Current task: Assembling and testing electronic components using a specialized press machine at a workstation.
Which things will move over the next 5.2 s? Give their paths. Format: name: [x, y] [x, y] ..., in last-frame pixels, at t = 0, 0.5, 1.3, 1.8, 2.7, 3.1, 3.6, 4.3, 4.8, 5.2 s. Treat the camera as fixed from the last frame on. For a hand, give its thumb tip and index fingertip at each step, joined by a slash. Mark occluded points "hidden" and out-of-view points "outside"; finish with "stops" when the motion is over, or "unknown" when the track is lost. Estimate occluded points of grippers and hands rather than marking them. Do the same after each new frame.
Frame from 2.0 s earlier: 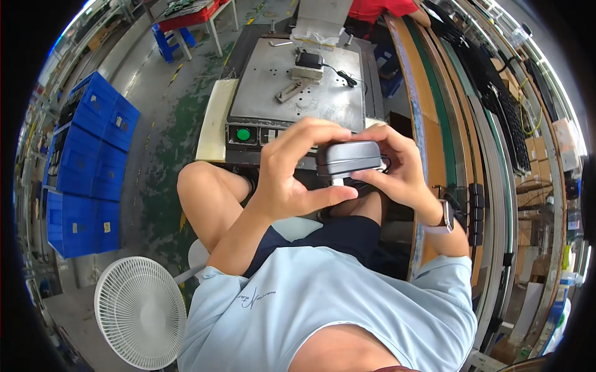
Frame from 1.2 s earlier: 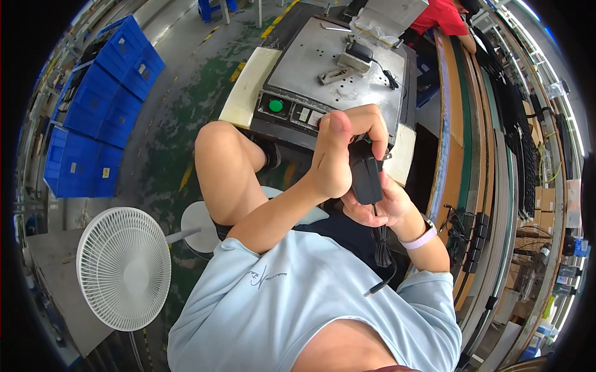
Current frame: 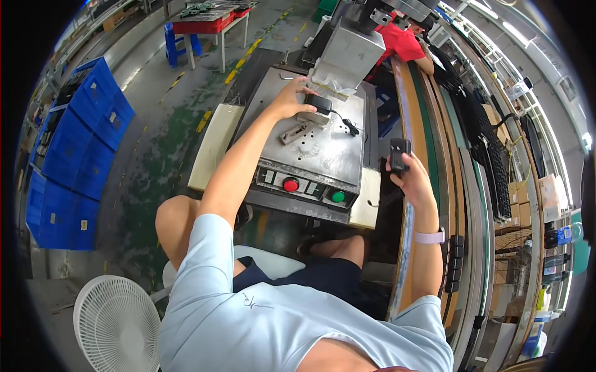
black power adapter with cable: [399, 154] [328, 104] [324, 103] stops
black power adapter with cable: [319, 104] [261, 168] [346, 192] hidden hidden hidden hidden hidden hidden hidden
black power adapter with cable: [456, 252] [456, 252] [456, 252] [456, 252] [512, 263] [385, 251] [356, 263] [353, 276] [349, 274] [350, 279]
left hand: [312, 108]/[309, 81] [251, 168]/[257, 141] [322, 187]/[323, 159] [289, 221]/[297, 213] [326, 255]/[338, 239] [374, 263]/[397, 242] [357, 277]/[374, 250] [360, 288]/[368, 261] [360, 287]/[364, 262] [350, 293]/[360, 270]
right hand: [401, 157]/[393, 151] [329, 116]/[332, 96] [328, 208]/[329, 190] [481, 265]/[485, 270] [496, 261]/[519, 241] [393, 276]/[401, 243] [381, 276]/[392, 268] [374, 285]/[383, 280] [369, 280]/[376, 279] [366, 286]/[374, 286]

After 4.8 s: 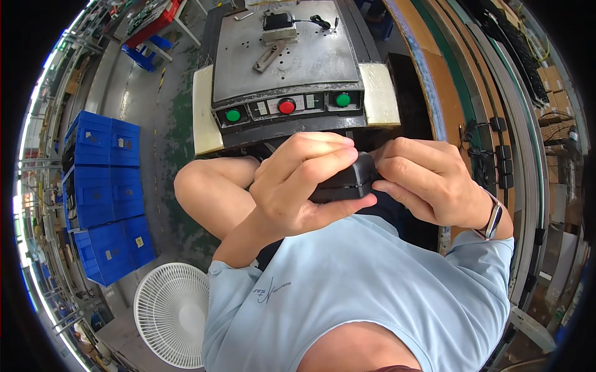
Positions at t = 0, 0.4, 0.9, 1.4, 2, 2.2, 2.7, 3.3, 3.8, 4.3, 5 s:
black power adapter with cable: [346, 179] [351, 185] [354, 178] [332, 164] [309, 179] [311, 182] [301, 185] [324, 142] [309, 159] [303, 133] [371, 64]
left hand: [370, 193]/[356, 157] [363, 204]/[351, 169] [355, 204]/[324, 160] [363, 177]/[325, 142] [201, 128]/[310, 155] [216, 118]/[308, 175] [230, 151]/[322, 158] [324, 180]/[308, 127] [309, 158]/[321, 142] [278, 127]/[300, 112] [239, 44]/[248, 51]
right hand: [379, 182]/[389, 178] [375, 190]/[386, 187] [354, 189]/[352, 155] [339, 188]/[330, 144] [345, 180]/[312, 171] [348, 176]/[313, 174] [332, 196]/[311, 166] [317, 161]/[320, 137] [315, 121]/[324, 180] [319, 123]/[330, 165] [378, 62]/[357, 68]

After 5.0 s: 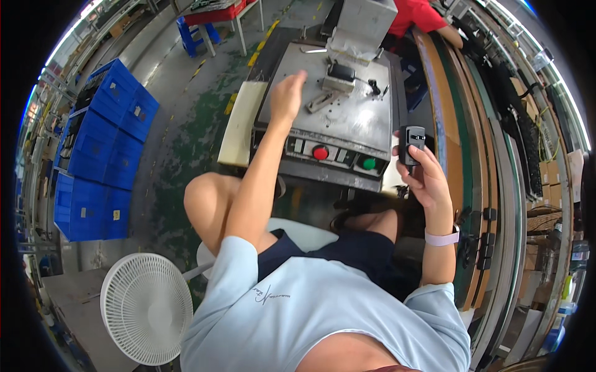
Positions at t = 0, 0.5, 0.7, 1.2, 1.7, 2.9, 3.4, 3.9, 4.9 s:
black power adapter with cable: [342, 72] [333, 72] [292, 111] [263, 146] [488, 160] hidden hidden hidden hidden
black power adapter with cable: [412, 146] [407, 91] [357, 74] [338, 73] [338, 73] [336, 69] [276, 162] [341, 140] hidden
black power adapter with cable: [490, 214] [490, 214] [490, 214] [490, 214] hidden [468, 105] [339, 70] [343, 73] [343, 73]
black power adapter with cable: [488, 239] [488, 239] [488, 239] [488, 239] [488, 239] [488, 239] [488, 239] [488, 239] [500, 231]
left hand: [302, 77]/[305, 87] [319, 76]/[317, 53] [284, 109]/[286, 92] [277, 150]/[267, 138] [335, 157]/[342, 145] [326, 77]/[323, 50] [283, 161]/[276, 149] [341, 145]/[339, 120] [323, 116]/[334, 122]
right hand: [416, 145]/[397, 143] [408, 93]/[402, 92] [359, 81]/[362, 62] [369, 170]/[358, 124] [480, 177]/[489, 168] [463, 121]/[469, 101] [342, 90]/[336, 65] [340, 175]/[342, 143] [488, 230]/[502, 226]

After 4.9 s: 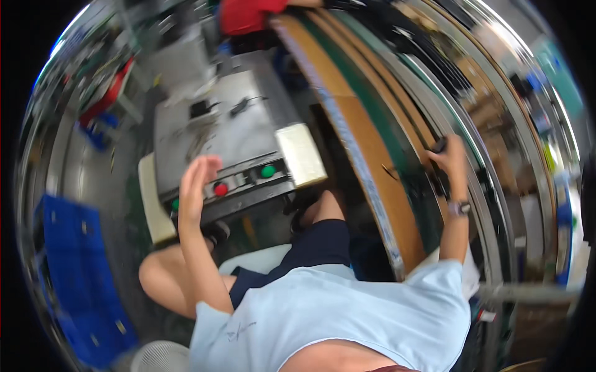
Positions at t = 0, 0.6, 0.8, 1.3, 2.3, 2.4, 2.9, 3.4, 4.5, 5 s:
black power adapter with cable: [200, 110] [189, 120] [187, 182] [181, 213] hidden hidden hidden hidden hidden hidden
black power adapter with cable: [441, 147] [281, 72] [216, 98] [199, 109] hidden hidden [196, 113] [173, 157] [184, 214] [200, 189]
black power adapter with cable: [432, 178] [432, 178] [432, 178] hidden hidden hidden [454, 86] [425, 109] [188, 115] [193, 117]
left hand: [194, 166]/[210, 161] [183, 128]/[170, 105] [176, 184]/[173, 166] [193, 208]/[178, 204] [286, 230]/[283, 208] [273, 219]/[270, 196] [194, 118]/[179, 104] [161, 163]/[164, 139] [194, 211]/[180, 206] [210, 185]/[197, 171]
right hand: [428, 152]/[442, 140] [294, 84]/[291, 64] [225, 105]/[218, 87] [277, 174]/[238, 144] [431, 164]/[449, 163] [423, 170]/[443, 167] [442, 100]/[453, 70] [422, 115]/[432, 100] [204, 125]/[188, 106] [236, 201]/[222, 170]

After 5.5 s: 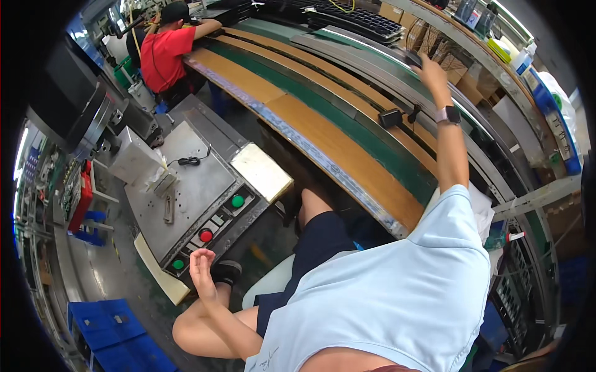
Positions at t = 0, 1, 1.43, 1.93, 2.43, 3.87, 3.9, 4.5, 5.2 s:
black power adapter with cable: [152, 181] [157, 171] [200, 267] [186, 256] [392, 62] hidden hidden hidden hidden
black power adapter with cable: [390, 118] [235, 100] [148, 185] [150, 189] hidden [222, 61] [242, 45] hidden hidden
left hand: [200, 256]/[204, 250] [154, 188]/[135, 172] [192, 267]/[184, 258] [189, 247]/[178, 244] [205, 283]/[200, 266] [271, 282]/[270, 267] [271, 283]/[268, 268] [231, 280]/[232, 261] [171, 303]/[172, 299]
right hand: [410, 72]/[416, 62] [249, 104]/[239, 90] [169, 181]/[148, 171] [236, 224]/[196, 204] [390, 76]/[393, 61] [242, 65]/[243, 70] [262, 54]/[265, 54] [382, 128]/[382, 114] [320, 209]/[321, 208]

